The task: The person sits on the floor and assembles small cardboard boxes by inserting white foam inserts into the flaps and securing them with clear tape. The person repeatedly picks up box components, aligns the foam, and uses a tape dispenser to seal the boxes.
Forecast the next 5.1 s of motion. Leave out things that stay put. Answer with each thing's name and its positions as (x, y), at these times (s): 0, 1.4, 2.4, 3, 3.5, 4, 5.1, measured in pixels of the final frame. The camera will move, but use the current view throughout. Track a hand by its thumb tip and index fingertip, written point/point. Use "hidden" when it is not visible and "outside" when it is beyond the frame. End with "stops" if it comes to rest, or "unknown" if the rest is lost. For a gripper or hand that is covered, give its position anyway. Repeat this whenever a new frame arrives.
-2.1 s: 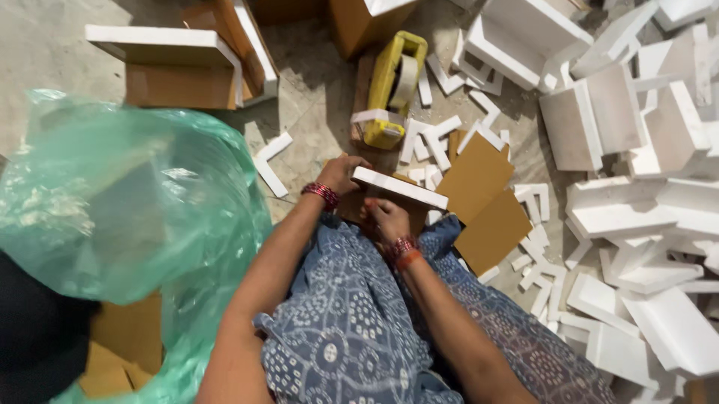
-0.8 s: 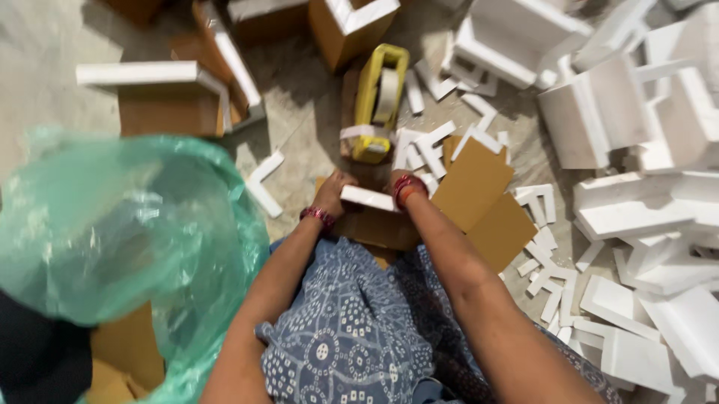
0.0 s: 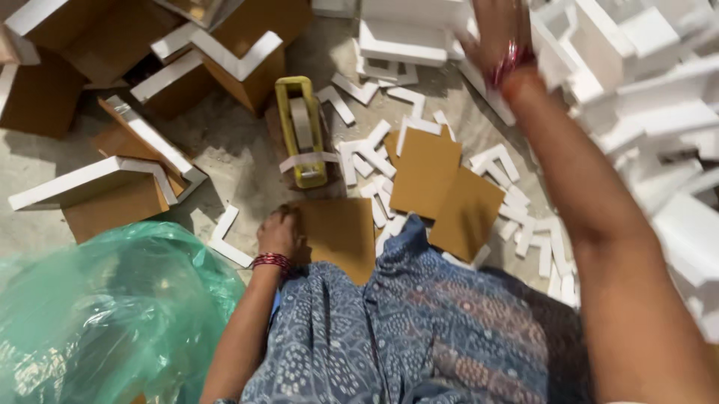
white L-shaped foam insert: hidden (464, 128) (457, 180) (330, 242) (325, 240) (339, 222) (336, 215)
white L-shaped foam insert: hidden (423, 174) (423, 174) (423, 174) (423, 174) (503, 131) (528, 103)
flat brown cardboard sheet: (425, 171) (425, 171) (425, 171) (425, 171) (425, 171) (425, 171) (422, 209)
creased brown cardboard backing: (335, 233) (335, 233) (336, 220) (329, 206) (311, 200) (323, 193) (331, 182)
left hand: (298, 233)/(295, 208) (305, 238)/(307, 210) (292, 211)/(296, 193) (304, 201)/(305, 198) (326, 212)/(317, 199) (309, 225)/(312, 210) (309, 212)/(313, 197)

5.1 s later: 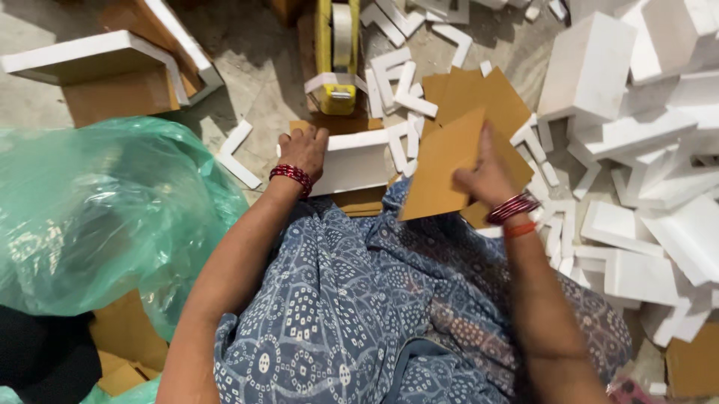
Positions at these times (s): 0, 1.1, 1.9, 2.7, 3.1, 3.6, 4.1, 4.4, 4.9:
white L-shaped foam insert: (346, 160) (344, 148) (340, 142) (323, 144) (327, 146) (332, 148) (329, 143) (337, 153) (336, 152)
flat brown cardboard sheet: (444, 166) (329, 186) (333, 174) (322, 167) (320, 175) (324, 178) (317, 174) (328, 185) (323, 181)
creased brown cardboard backing: (343, 127) (339, 131) (337, 127) (326, 128) (329, 130) hidden hidden hidden hidden
left hand: (317, 153)/(323, 138) (346, 147)/(331, 135) (319, 148)/(322, 136) (299, 163)/(287, 129) (315, 164)/(310, 142) (326, 153)/(332, 141) (328, 154)/(337, 136) (327, 164)/(340, 145) (327, 164)/(338, 140)
right hand: (461, 170)/(494, 120) (369, 161)/(374, 160) (371, 152)/(359, 128) (364, 145)/(348, 130) (360, 144)/(346, 134) (356, 80)/(367, 88) (366, 173)/(366, 176) (367, 170)/(378, 163) (356, 109)/(358, 114)

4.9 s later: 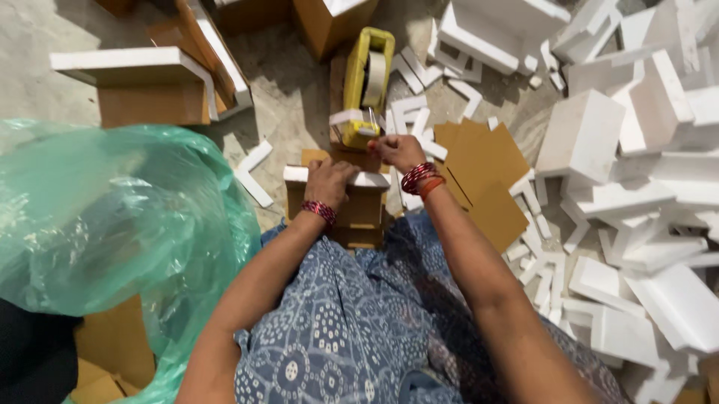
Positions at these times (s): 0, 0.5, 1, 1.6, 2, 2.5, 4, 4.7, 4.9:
white L-shaped foam insert: (355, 178) (350, 187) (354, 179) (367, 175) (386, 183) (385, 186) (387, 168) (349, 171) (346, 170)
flat brown cardboard sheet: (354, 205) (358, 215) (352, 207) (367, 205) (388, 206) (389, 211) (382, 203) (351, 200) (349, 199)
left hand: (345, 189)/(358, 167) (349, 185)/(358, 179) (326, 179)/(330, 172) (344, 178)/(348, 163) (344, 186)/(354, 163) (350, 189)/(348, 172) (357, 190)/(349, 175) (345, 176)/(357, 162) (342, 180)/(355, 163)
right hand: (377, 141)/(377, 145) (375, 180)/(378, 182) (387, 190)/(380, 175) (378, 141)/(378, 147) (353, 201)/(352, 206) (351, 213)/(350, 216) (404, 198)/(413, 182) (401, 125)/(402, 127) (373, 110)/(376, 115)

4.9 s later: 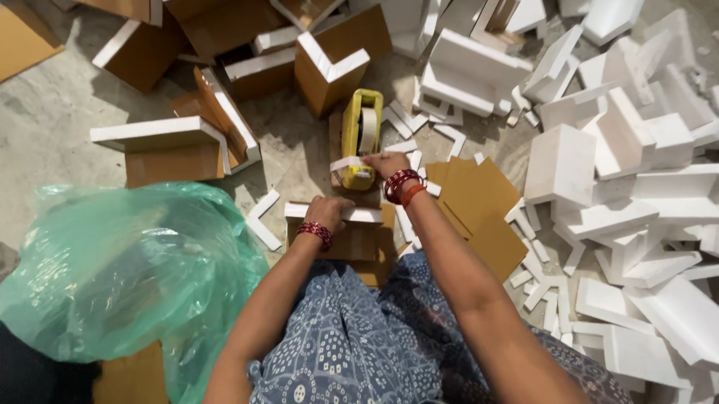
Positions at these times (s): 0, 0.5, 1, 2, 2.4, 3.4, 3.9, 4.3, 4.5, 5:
white L-shaped foam insert: (344, 213) (345, 216) (343, 216) (341, 223) (340, 223) (386, 228) (376, 233) (374, 231) (375, 233) (372, 237)
flat brown cardboard sheet: (348, 240) (347, 242) (348, 243) (346, 250) (339, 250) (394, 250) (374, 260) (374, 256) (375, 257) (375, 262)
left hand: (341, 223)/(352, 207) (342, 220)/(352, 205) (340, 227)/(350, 206) (340, 225)/(352, 215) (312, 226)/(317, 215) (350, 231)/(361, 209) (353, 235)/(349, 225) (351, 233)/(346, 224) (339, 232)/(344, 212) (339, 242)/(340, 232)
right hand: (365, 159)/(368, 163) (366, 236)/(372, 232) (381, 218)/(382, 214) (375, 213)/(376, 207) (380, 236)/(376, 212) (360, 239)/(358, 237) (371, 218)/(374, 217) (361, 215)/(366, 213) (369, 221)/(373, 217) (391, 246)/(385, 230)

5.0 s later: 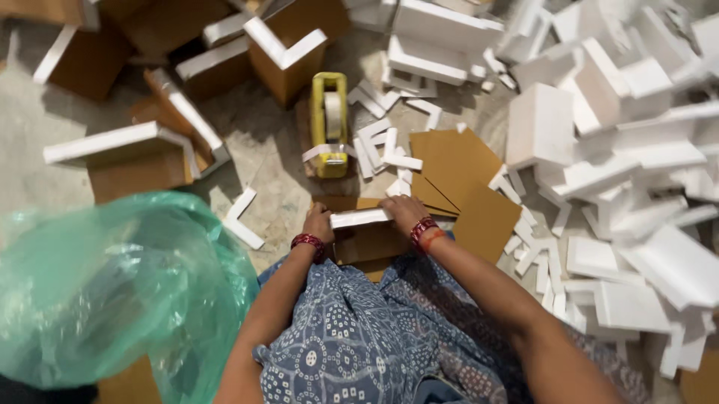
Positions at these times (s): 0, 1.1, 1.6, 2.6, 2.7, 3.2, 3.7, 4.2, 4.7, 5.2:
white L-shaped foam insert: (540, 128) (540, 122) (444, 200) (367, 215) (363, 210) (354, 211) (352, 216) (364, 216) (370, 217) (370, 215)
flat brown cardboard sheet: (486, 226) (486, 226) (486, 226) (486, 226) (486, 226) (486, 226) (486, 226) (486, 226) (486, 231) (469, 237)
creased brown cardboard backing: hidden (356, 231) (351, 222) (354, 187) (352, 184) (342, 184) (348, 188) (352, 187) (362, 189) (361, 187)
left hand: (334, 227)/(334, 217) (332, 224)/(326, 203) (314, 203)/(318, 189) (356, 214)/(358, 197) (353, 235)/(357, 222) (335, 261)/(339, 259) (338, 226)/(322, 198) (339, 216)/(344, 189) (336, 212)/(346, 192) (336, 211)/(345, 191)
right hand: (384, 224)/(376, 208) (537, 158)/(563, 148) (449, 213)/(453, 179) (378, 198)/(371, 184) (376, 196)/(371, 188) (374, 206)/(371, 185) (373, 210)/(369, 186) (368, 201)/(362, 189) (499, 222)/(507, 193) (505, 220)/(501, 217)

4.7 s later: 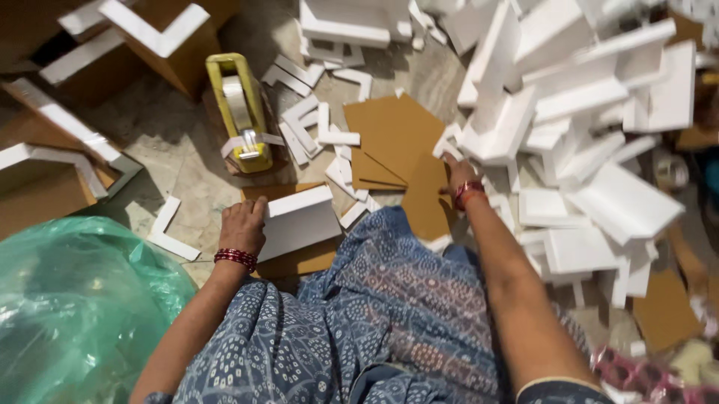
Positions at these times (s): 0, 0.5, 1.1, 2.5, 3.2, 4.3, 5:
white L-shaped foam insert: (294, 222) (295, 220) (297, 219) (282, 196) (274, 197) (259, 195) (267, 195)
flat brown cardboard sheet: (430, 199) (406, 216) (406, 226) (276, 227) (273, 228) (254, 226) (269, 228)
creased brown cardboard backing: (281, 192) (279, 190) (277, 190) (274, 182) (265, 182) hidden hidden
left hand: (259, 224)/(264, 200) (259, 222)/(262, 199) (257, 221)/(263, 200) (258, 203)/(260, 194) (261, 223)/(229, 191) (256, 204)/(255, 188) (259, 211)/(262, 188)
right hand: (444, 185)/(446, 152) (442, 187)/(438, 186) (420, 205)/(415, 190) (315, 201)/(292, 165) (322, 198)/(302, 175) (271, 151)/(279, 154) (307, 197)/(308, 182)

